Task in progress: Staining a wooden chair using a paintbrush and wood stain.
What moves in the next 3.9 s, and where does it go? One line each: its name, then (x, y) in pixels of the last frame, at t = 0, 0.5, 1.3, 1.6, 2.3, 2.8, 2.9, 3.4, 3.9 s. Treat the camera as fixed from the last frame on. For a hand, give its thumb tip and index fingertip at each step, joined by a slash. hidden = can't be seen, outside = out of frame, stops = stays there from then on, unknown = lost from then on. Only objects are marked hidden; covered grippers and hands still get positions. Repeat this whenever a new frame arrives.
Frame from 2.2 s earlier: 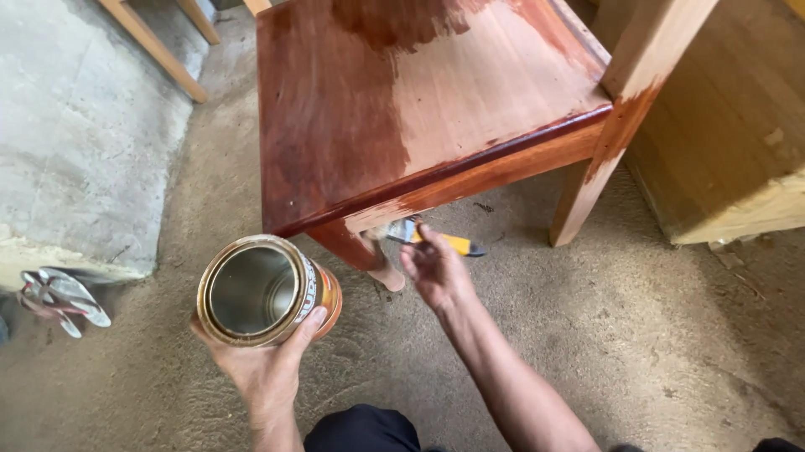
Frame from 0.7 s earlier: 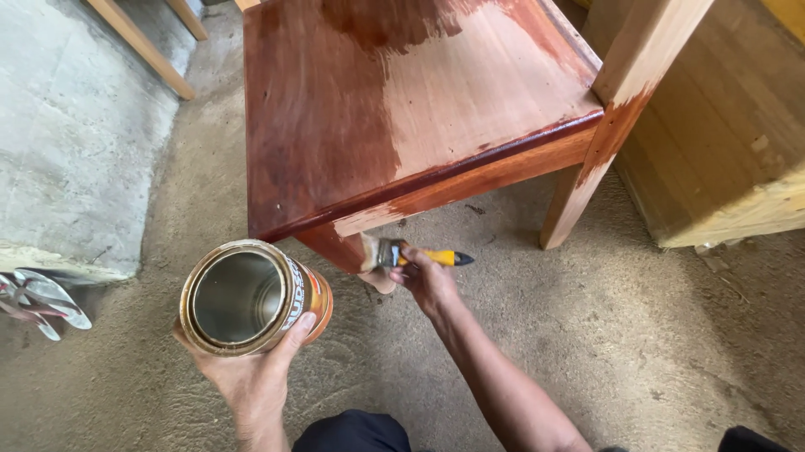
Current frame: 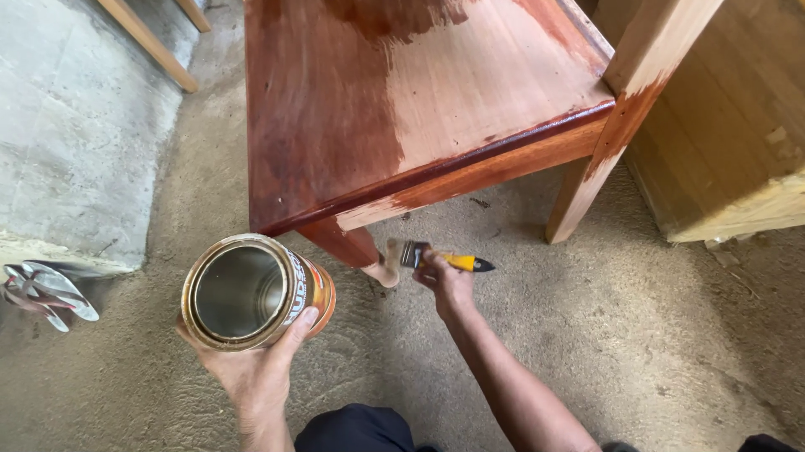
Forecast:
yellow-handled paintbrush: (438, 260) (425, 275) (383, 309) (374, 314) (409, 263) (351, 296) (393, 273) (371, 301) (438, 284)
right hand: (425, 254)/(424, 253) (413, 275)/(415, 276) (387, 324)/(372, 311) (379, 323)/(369, 310) (384, 263)/(396, 254) (343, 269)/(361, 271) (364, 258)/(382, 257) (367, 271)/(380, 274) (421, 261)/(437, 259)

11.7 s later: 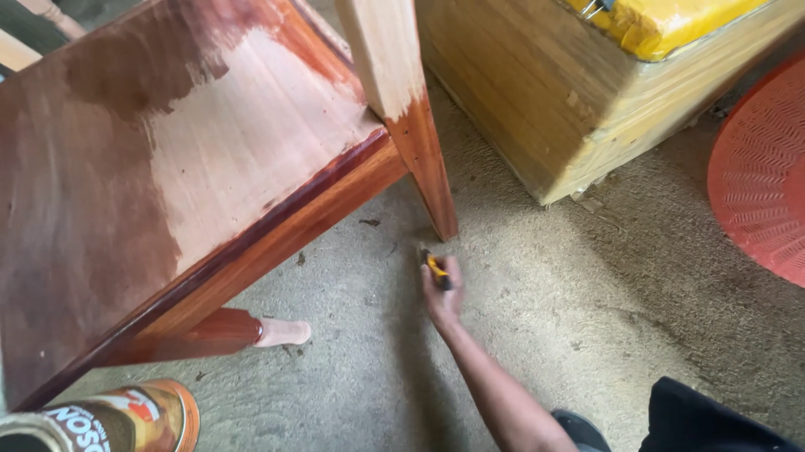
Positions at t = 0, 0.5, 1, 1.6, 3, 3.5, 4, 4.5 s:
yellow-handled paintbrush: (433, 265) (426, 248) (422, 252) (430, 246) (418, 277) (427, 262) (418, 265) (374, 287)
right hand: (431, 266)/(438, 259) (425, 247)/(423, 228) (410, 231)/(411, 230) (419, 224)/(418, 227) (423, 275)/(418, 264) (426, 261)/(415, 250) (407, 243)/(403, 240) (365, 279)/(367, 274)

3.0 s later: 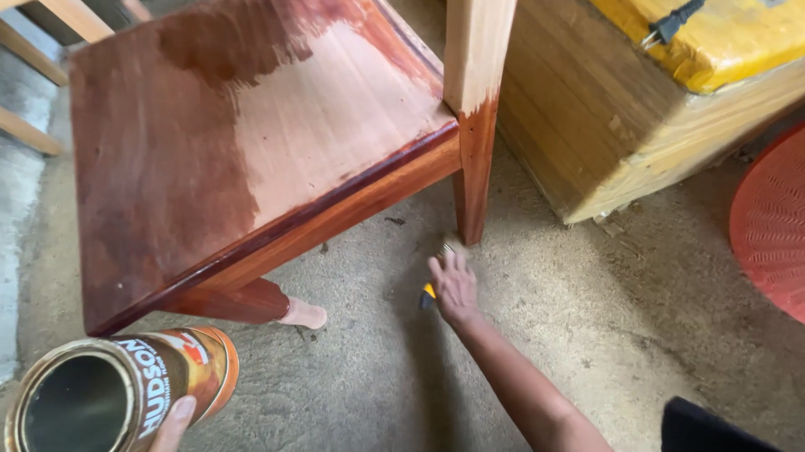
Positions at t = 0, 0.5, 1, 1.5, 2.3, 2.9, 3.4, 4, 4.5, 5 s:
open Hudson varnish can: hidden hidden (117, 417) (116, 410) (118, 416) (108, 431) (99, 432) (100, 426) (112, 417) (118, 418)
yellow-handled paintbrush: (436, 276) (447, 263) (454, 254) (397, 278) (353, 281) (341, 265) (339, 294) (342, 314) (331, 319) (304, 376)
right hand: (442, 275)/(438, 263) (446, 262)/(437, 251) (445, 233)/(444, 229) (389, 269)/(391, 265) (347, 281)/(344, 281) (328, 268)/(331, 268) (330, 287)/(327, 288) (329, 307)/(333, 309) (326, 312)/(331, 313) (301, 357)/(309, 352)

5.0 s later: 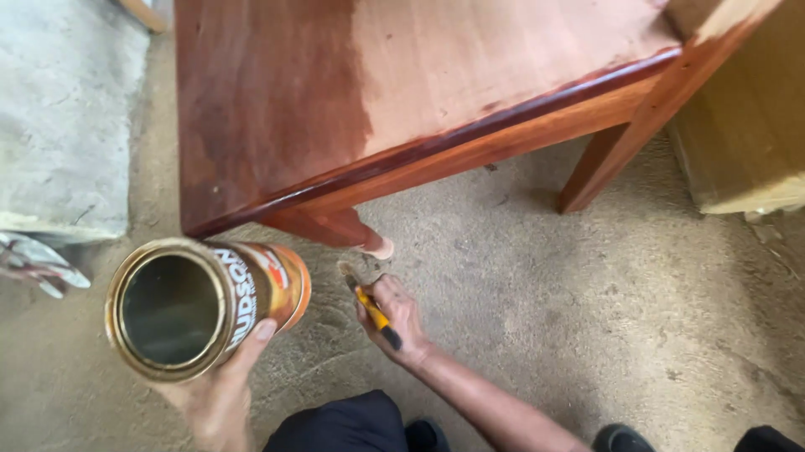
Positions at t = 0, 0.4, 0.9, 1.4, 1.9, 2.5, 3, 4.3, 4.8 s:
open Hudson varnish can: (208, 303) (206, 301) (209, 305) (199, 316) (202, 317) (197, 317) (192, 324) (325, 303) (373, 357)
yellow-handled paintbrush: (369, 306) (392, 290) (385, 290) (420, 271) (409, 252) (427, 259) (416, 256) (518, 297) (402, 319)
left hand: (263, 328)/(163, 300) (266, 327)/(159, 299) (268, 332)/(160, 305) (263, 340)/(228, 309) (263, 345)/(252, 328) (255, 351)/(260, 342) (252, 351)/(250, 344) (352, 347)/(254, 270) (394, 386)/(331, 299)
right hand: (369, 288)/(377, 285) (397, 297)/(379, 285) (394, 294)/(378, 286) (422, 280)/(407, 266) (403, 248)/(411, 251) (417, 254)/(423, 251) (406, 250)/(410, 248) (492, 284)/(495, 275) (377, 342)/(413, 261)

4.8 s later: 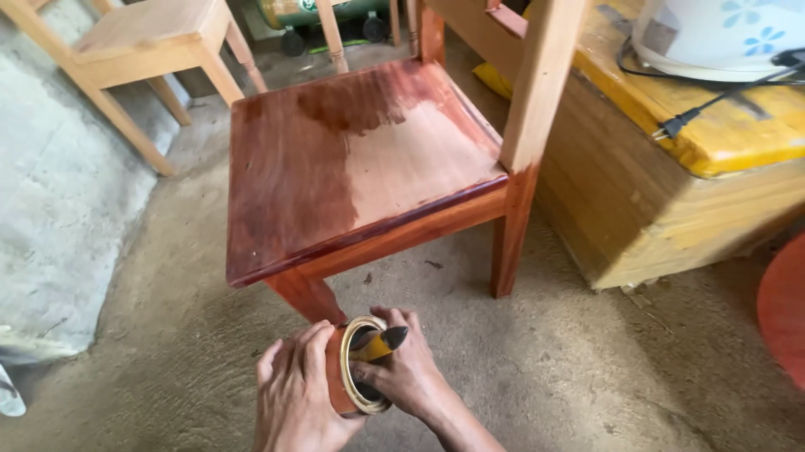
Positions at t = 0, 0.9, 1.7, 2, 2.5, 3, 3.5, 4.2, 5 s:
open Hudson varnish can: (353, 368) (341, 353) (268, 327) (263, 335) (245, 368) (294, 312) (273, 321) stops
yellow-handled paintbrush: (375, 347) (426, 311) (401, 291) (356, 302) (359, 311) (355, 374) (362, 378) (367, 376) (341, 375)
left hand: (370, 400)/(325, 316) (355, 393)/(305, 312) (311, 357)/(231, 311) (294, 381)/(254, 342) (298, 398)/(267, 365) (340, 349)/(262, 297) (232, 337)/(250, 308) (239, 338)/(249, 315) (324, 351)/(235, 317)
right hand: (355, 365)/(381, 302) (406, 320)/(406, 318) (395, 285)/(393, 287) (368, 285)/(365, 275) (346, 299)/(343, 290) (364, 370)/(352, 354) (370, 382)/(349, 371) (383, 371)/(353, 360) (348, 382)/(333, 368)

